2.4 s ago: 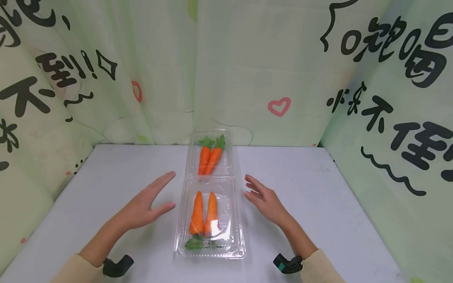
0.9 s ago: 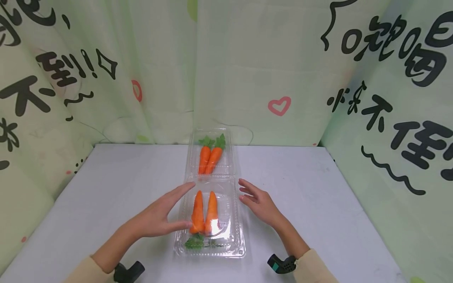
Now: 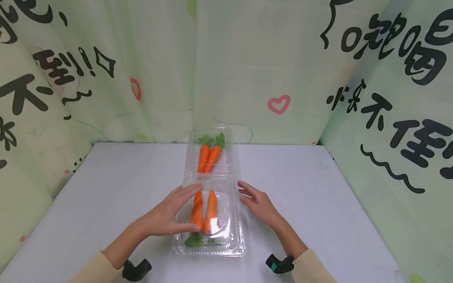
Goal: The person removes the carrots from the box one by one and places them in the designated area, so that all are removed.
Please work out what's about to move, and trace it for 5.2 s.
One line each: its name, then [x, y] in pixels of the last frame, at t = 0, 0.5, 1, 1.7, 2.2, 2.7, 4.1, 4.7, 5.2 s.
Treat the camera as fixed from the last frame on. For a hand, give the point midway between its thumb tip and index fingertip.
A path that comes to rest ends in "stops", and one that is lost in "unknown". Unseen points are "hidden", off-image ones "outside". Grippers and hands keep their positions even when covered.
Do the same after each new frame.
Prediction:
left hand: [209, 205] [209, 206] [206, 203] [195, 197] [191, 197] [193, 198] [193, 199] [192, 196] [197, 185]
right hand: [244, 188] [244, 189] [244, 190] [244, 191] [244, 193] [244, 193] [240, 199] stops

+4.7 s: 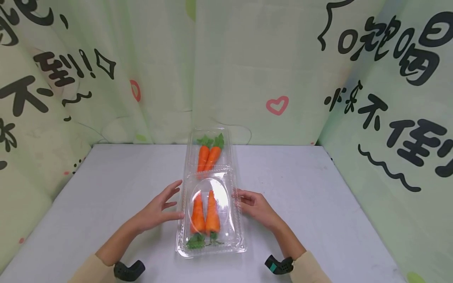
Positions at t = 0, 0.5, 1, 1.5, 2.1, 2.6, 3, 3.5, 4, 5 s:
left hand: [192, 196] [196, 185] [206, 180] [209, 177] [214, 177] [218, 181] [219, 182] [216, 181] [212, 182] [204, 173]

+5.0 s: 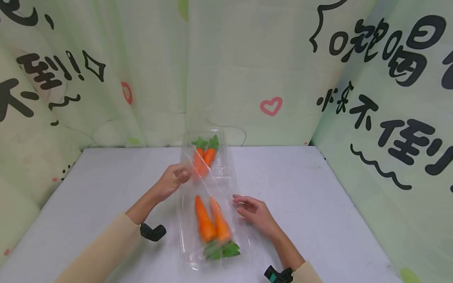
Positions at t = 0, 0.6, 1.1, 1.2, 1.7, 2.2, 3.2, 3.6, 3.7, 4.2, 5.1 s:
clear plastic clamshell box: [211, 217] [210, 217] [211, 217] [210, 217] [209, 217] [206, 217] [199, 219] [197, 221] stops
left hand: [198, 176] [199, 174] [199, 166] [198, 166] [194, 164] [181, 167] [150, 176] [143, 183] [143, 185] [136, 190] [146, 188]

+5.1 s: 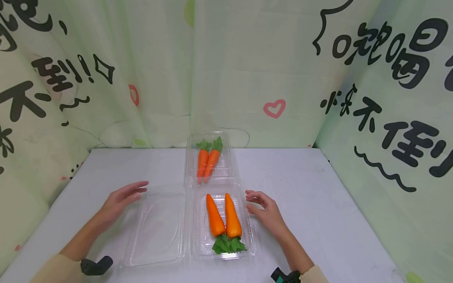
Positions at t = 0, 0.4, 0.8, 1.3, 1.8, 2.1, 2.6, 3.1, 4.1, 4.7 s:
left hand: [151, 188] [166, 188] [179, 191] [187, 193] [191, 190] [191, 187] [187, 183] stops
right hand: [251, 200] [251, 196] [250, 193] [245, 190] [236, 190] [233, 191] [230, 192] [226, 194] [218, 202] [215, 208]

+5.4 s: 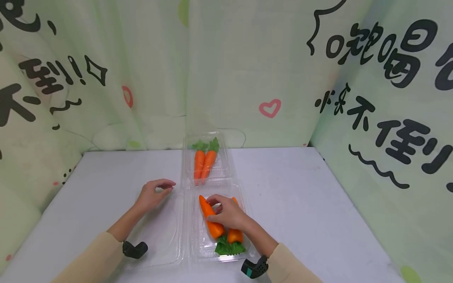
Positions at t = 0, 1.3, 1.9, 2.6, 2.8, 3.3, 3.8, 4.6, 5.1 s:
orange carrot with green leaves: [212, 220] [213, 203] [214, 199] [217, 193] [217, 192] [216, 190] [216, 187] [220, 188] [226, 185]
right hand: [213, 208] [216, 197] [217, 192] [221, 190] [221, 191] [221, 192] [224, 191] [230, 190] [236, 187]

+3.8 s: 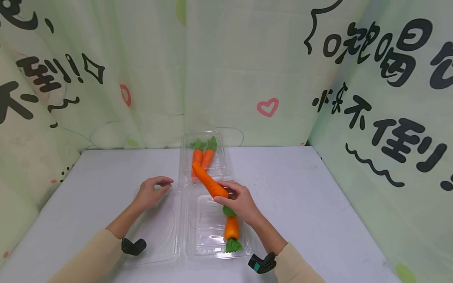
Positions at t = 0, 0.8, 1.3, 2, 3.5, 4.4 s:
orange carrot with green leaves: [213, 186] [217, 187] [223, 184] [232, 181] [246, 184] [250, 185]
left hand: [179, 184] [179, 182] [179, 181] [186, 187] [197, 196] [197, 198]
right hand: [221, 189] [227, 188] [233, 185] [242, 183] [255, 186] [258, 187]

